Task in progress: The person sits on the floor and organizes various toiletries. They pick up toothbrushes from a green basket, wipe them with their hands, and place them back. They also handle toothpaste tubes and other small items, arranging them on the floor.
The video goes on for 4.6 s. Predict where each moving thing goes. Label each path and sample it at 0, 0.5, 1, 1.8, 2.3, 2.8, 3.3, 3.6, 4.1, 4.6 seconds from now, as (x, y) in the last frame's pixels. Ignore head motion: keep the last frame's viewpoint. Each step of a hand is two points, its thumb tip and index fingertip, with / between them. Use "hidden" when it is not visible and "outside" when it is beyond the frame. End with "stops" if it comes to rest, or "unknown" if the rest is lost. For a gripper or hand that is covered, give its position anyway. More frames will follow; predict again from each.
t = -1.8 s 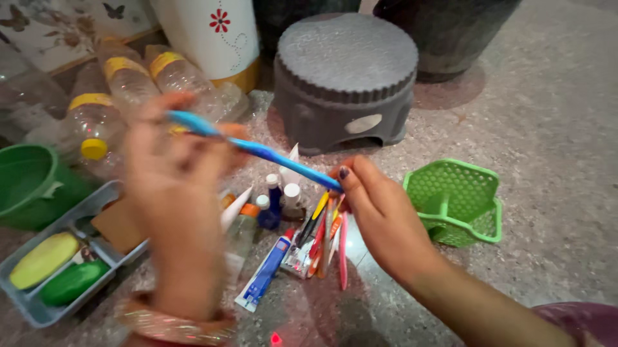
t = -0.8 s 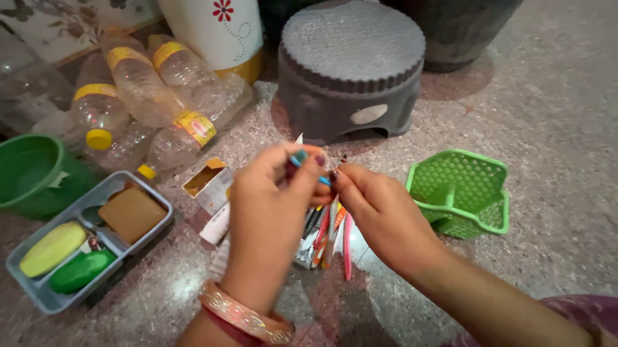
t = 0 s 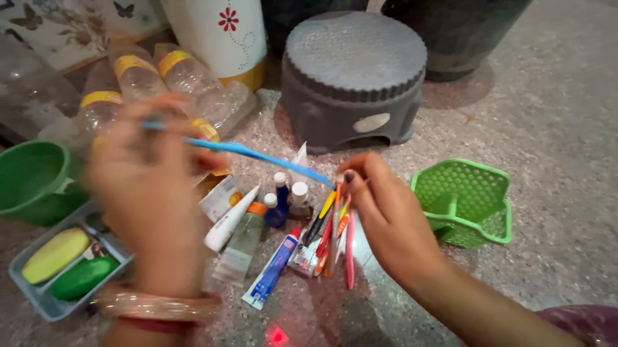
blue toothbrush: (241, 150) (282, 156) (288, 148) (482, 95) (411, 162) (407, 159) (407, 159) (407, 159) (407, 159) (379, 223)
left hand: (180, 117)/(184, 97) (226, 126)/(205, 95) (258, 137)/(272, 127) (344, 197)/(346, 156) (331, 243)/(337, 219) (329, 234)/(334, 216) (360, 174)/(362, 168) (376, 160)/(369, 146) (401, 160)/(396, 149) (383, 189)/(373, 185)
right hand: (349, 175)/(342, 175) (337, 185)/(325, 213) (333, 187)/(329, 216) (495, 72)/(486, 73) (431, 163)/(435, 159) (446, 171)/(444, 168) (527, 129)/(519, 120) (491, 150)/(482, 134) (489, 156)/(475, 143) (483, 161)/(467, 148)

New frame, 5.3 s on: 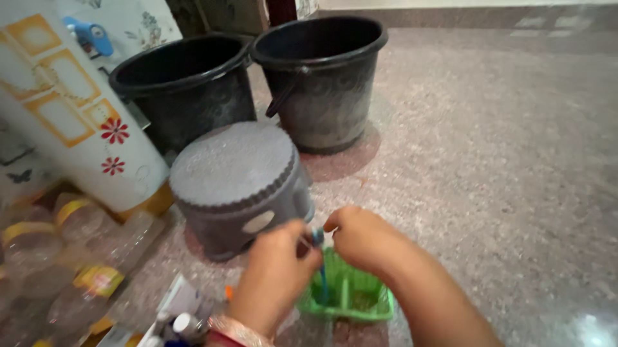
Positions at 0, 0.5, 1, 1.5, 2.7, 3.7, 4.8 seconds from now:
blue toothbrush: (322, 268) (334, 254) (305, 260) stops
pink toothbrush: hidden hidden hidden hidden (128, 312) (112, 328) (132, 310)
left hand: (319, 249)/(313, 241) (326, 257)/(318, 234) (307, 268)/(294, 240) (296, 269)/(276, 237) (144, 302)/(159, 283) (154, 302)/(166, 295) (163, 294)/(180, 284)
right hand: (344, 236)/(331, 229) (345, 227)/(333, 214) (345, 230)/(331, 215) (342, 231)/(329, 219) (157, 313)/(166, 310) (200, 317)/(198, 343) (196, 296)/(192, 326)

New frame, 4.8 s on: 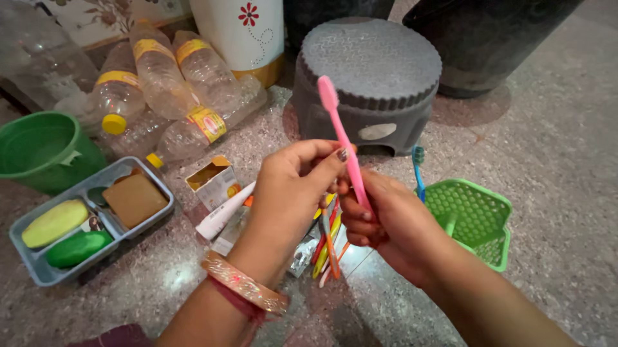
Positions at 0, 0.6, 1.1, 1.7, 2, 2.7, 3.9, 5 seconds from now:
pink toothbrush: (346, 147) (302, 137) (335, 130) (339, 131) (330, 129) (292, 145) (301, 118) (286, 116)
left hand: (342, 152)/(353, 150) (291, 133)/(294, 143) (332, 160)/(342, 108) (344, 188)/(371, 134) (355, 199)/(385, 140) (247, 130)/(225, 58) (309, 125)/(313, 117) (293, 121)/(294, 125)
right hand: (358, 170)/(349, 195) (354, 175)/(352, 202) (367, 164)/(345, 165) (374, 163)/(359, 167) (371, 165)/(350, 164) (348, 179)/(325, 179) (374, 163)/(356, 143) (354, 180)/(345, 138)

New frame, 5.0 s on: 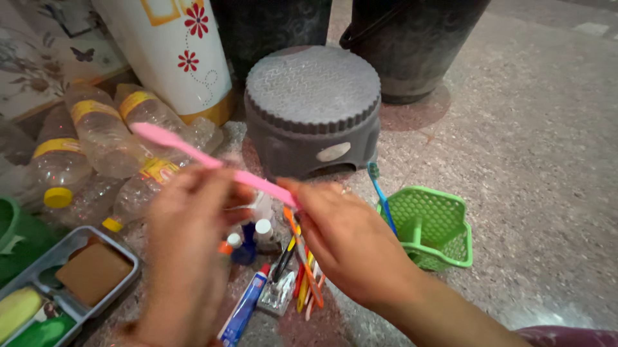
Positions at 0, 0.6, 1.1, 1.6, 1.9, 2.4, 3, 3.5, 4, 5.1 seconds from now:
pink toothbrush: (220, 169) (314, 154) (286, 161) (309, 128) (242, 168) (241, 165) (234, 171) (267, 180) (266, 175) (427, 95)
left hand: (230, 171)/(233, 173) (240, 193)/(245, 141) (265, 216)/(295, 154) (256, 203)/(241, 149) (317, 212)/(310, 155) (318, 209)/(298, 142) (240, 170)/(250, 151) (280, 190)/(285, 180) (231, 179)/(212, 120) (442, 95)/(442, 82)
right hand: (302, 218)/(283, 178) (318, 195)/(295, 209) (307, 213)/(283, 208) (336, 175)/(300, 162) (312, 211)/(297, 217) (310, 206)/(293, 211) (291, 227)/(283, 244) (300, 220)/(281, 168) (303, 209)/(286, 214) (517, 117)/(473, 106)

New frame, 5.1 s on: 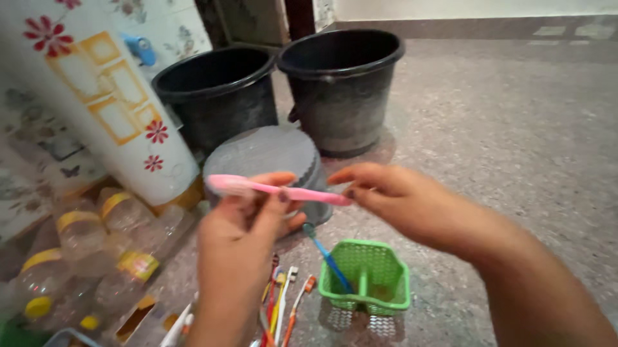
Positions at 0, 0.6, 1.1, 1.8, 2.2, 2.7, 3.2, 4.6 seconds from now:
pink toothbrush: (280, 192) (347, 258) (357, 265) (352, 259) stops
orange and grey toothbrush: (256, 317) (256, 317) (256, 317) (256, 317) (254, 308) (256, 305) (265, 262) (230, 262)
left hand: (280, 196)/(287, 182) (351, 242)/(341, 244) (355, 265)/(343, 254) (260, 337)/(258, 323) (272, 334)/(263, 334) (251, 329)/(257, 317) (277, 316)/(246, 270) (222, 286)/(226, 279)
right hand: (352, 195)/(332, 186) (372, 229)/(355, 217) (368, 235)/(360, 220) (271, 321)/(259, 297) (277, 324)/(267, 299) (269, 289)/(266, 294) (268, 254)/(256, 255) (233, 258)/(228, 252)

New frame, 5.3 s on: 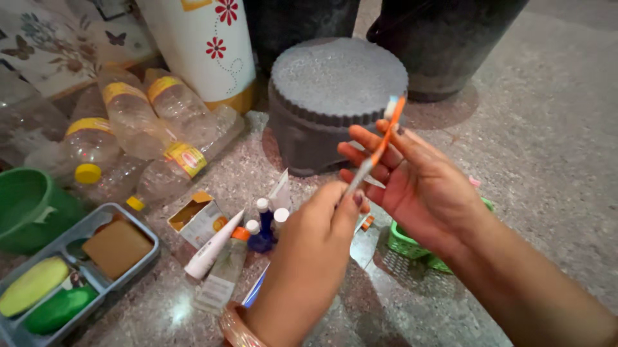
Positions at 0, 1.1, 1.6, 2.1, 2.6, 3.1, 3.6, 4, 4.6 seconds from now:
orange and grey toothbrush: (367, 167) (398, 170) (375, 174) (386, 174) (387, 158) (266, 162) (336, 189) (258, 172) (274, 134)
left hand: (354, 194)/(356, 203) (353, 216)/(348, 219) (340, 220)/(323, 212) (351, 222)/(333, 214) (326, 176)/(312, 147) (206, 123)/(204, 109) (319, 168)/(316, 155) (183, 128)/(194, 128) (332, 175)/(316, 134)
right hand: (397, 130)/(376, 130) (429, 123)/(414, 117) (399, 136)/(377, 135) (417, 131)/(387, 131) (376, 147)/(360, 167) (324, 209)/(324, 232) (339, 173)/(320, 208) (313, 207)/(312, 232) (327, 187)/(314, 209)

